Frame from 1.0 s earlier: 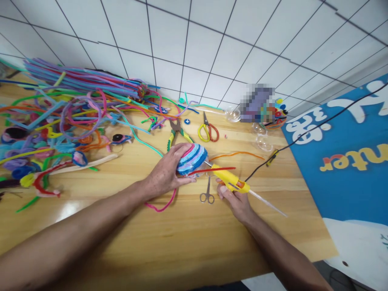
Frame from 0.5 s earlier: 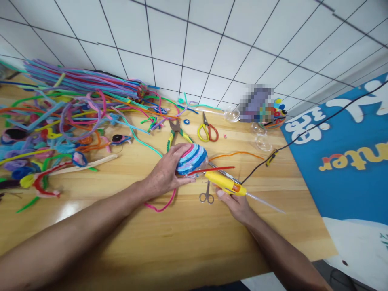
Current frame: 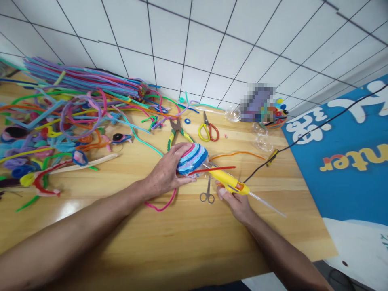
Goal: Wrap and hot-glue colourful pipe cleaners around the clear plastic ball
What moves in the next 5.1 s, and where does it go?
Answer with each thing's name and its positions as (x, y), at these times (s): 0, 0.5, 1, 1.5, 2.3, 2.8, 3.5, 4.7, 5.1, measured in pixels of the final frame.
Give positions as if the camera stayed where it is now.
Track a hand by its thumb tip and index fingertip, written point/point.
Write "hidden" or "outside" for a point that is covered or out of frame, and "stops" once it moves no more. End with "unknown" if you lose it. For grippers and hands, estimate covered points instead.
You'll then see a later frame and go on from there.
yellow hot glue gun: (229, 180) (231, 178) (228, 180) (229, 178) (231, 178) (229, 180) (223, 187) (230, 181) (229, 181)
right hand: (219, 188)/(214, 186) (220, 185)/(215, 182) (219, 187)/(214, 185) (220, 186)/(213, 182) (220, 186)/(216, 183) (219, 187)/(215, 184) (215, 191)/(215, 195) (218, 187)/(218, 191) (219, 187)/(216, 186)

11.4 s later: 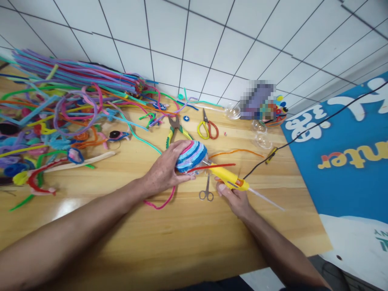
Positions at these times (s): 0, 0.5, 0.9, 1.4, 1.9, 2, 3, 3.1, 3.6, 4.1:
yellow hot glue gun: hidden (229, 175) (229, 174) (229, 174) (229, 174) (229, 173) (225, 178) (230, 173) (255, 157) (250, 148)
red pipe cleaner: (211, 167) (210, 165) (210, 165) (211, 165) (210, 165) (210, 165) (210, 165) (210, 165) (212, 162) (215, 159)

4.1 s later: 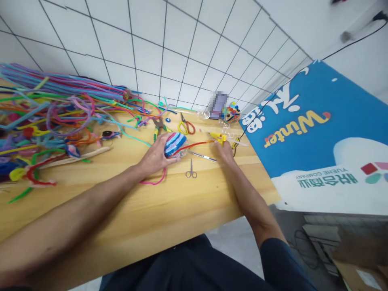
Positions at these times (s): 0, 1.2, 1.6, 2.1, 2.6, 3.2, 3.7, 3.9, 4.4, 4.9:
red pipe cleaner: (194, 145) (193, 144) (194, 144) (192, 144) (191, 143) (191, 144) (191, 145) (191, 145) (188, 147) (185, 145)
right hand: (216, 140)/(217, 141) (183, 144)/(187, 145) (183, 146)/(186, 148) (182, 145)/(187, 148) (183, 145)/(188, 146) (183, 146)/(187, 148) (183, 146)/(188, 148) (183, 146)/(188, 148) (183, 145)/(187, 146) (186, 144)/(182, 140)

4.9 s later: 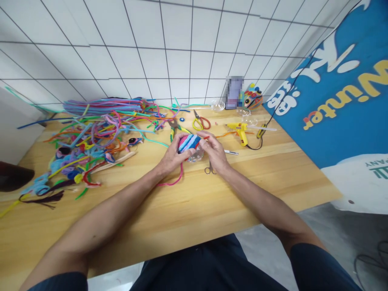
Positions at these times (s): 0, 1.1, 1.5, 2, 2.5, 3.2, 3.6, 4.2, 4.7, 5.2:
red pipe cleaner: (199, 141) (200, 148) (200, 149) (200, 150) (190, 144) (191, 145) (196, 146) (198, 148) stops
left hand: (194, 150)/(190, 136) (198, 159)/(192, 136) (199, 161)/(193, 137) (197, 154)/(193, 138) (190, 140)/(185, 136) (190, 141)/(183, 137) (195, 146)/(189, 141) stops
right hand: (199, 139)/(196, 136) (202, 137)/(201, 137) (201, 137)/(204, 141) (200, 139)/(205, 142) (193, 149)/(198, 138) (188, 158)/(192, 136) (197, 144)/(198, 142) (199, 143)/(202, 143) (196, 148)/(199, 148) (200, 141)/(204, 143)

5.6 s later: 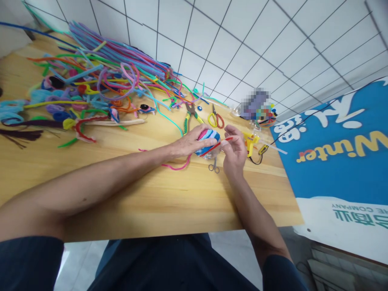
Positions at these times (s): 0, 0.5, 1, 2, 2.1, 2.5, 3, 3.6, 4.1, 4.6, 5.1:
left hand: (217, 141)/(212, 135) (217, 144)/(211, 136) (216, 144)/(212, 135) (217, 145)/(212, 137) (217, 146)/(212, 137) (217, 151)/(214, 136) (213, 153)/(214, 134) (209, 158)/(217, 134) stops
right hand: (221, 141)/(222, 143) (218, 139)/(220, 142) (218, 139)/(221, 143) (219, 140)/(221, 144) (219, 141)/(221, 144) (218, 141)/(222, 143) (219, 141)/(222, 143) (217, 143)/(220, 140) (211, 147)/(216, 135) (214, 146)/(217, 136) (215, 143)/(218, 134)

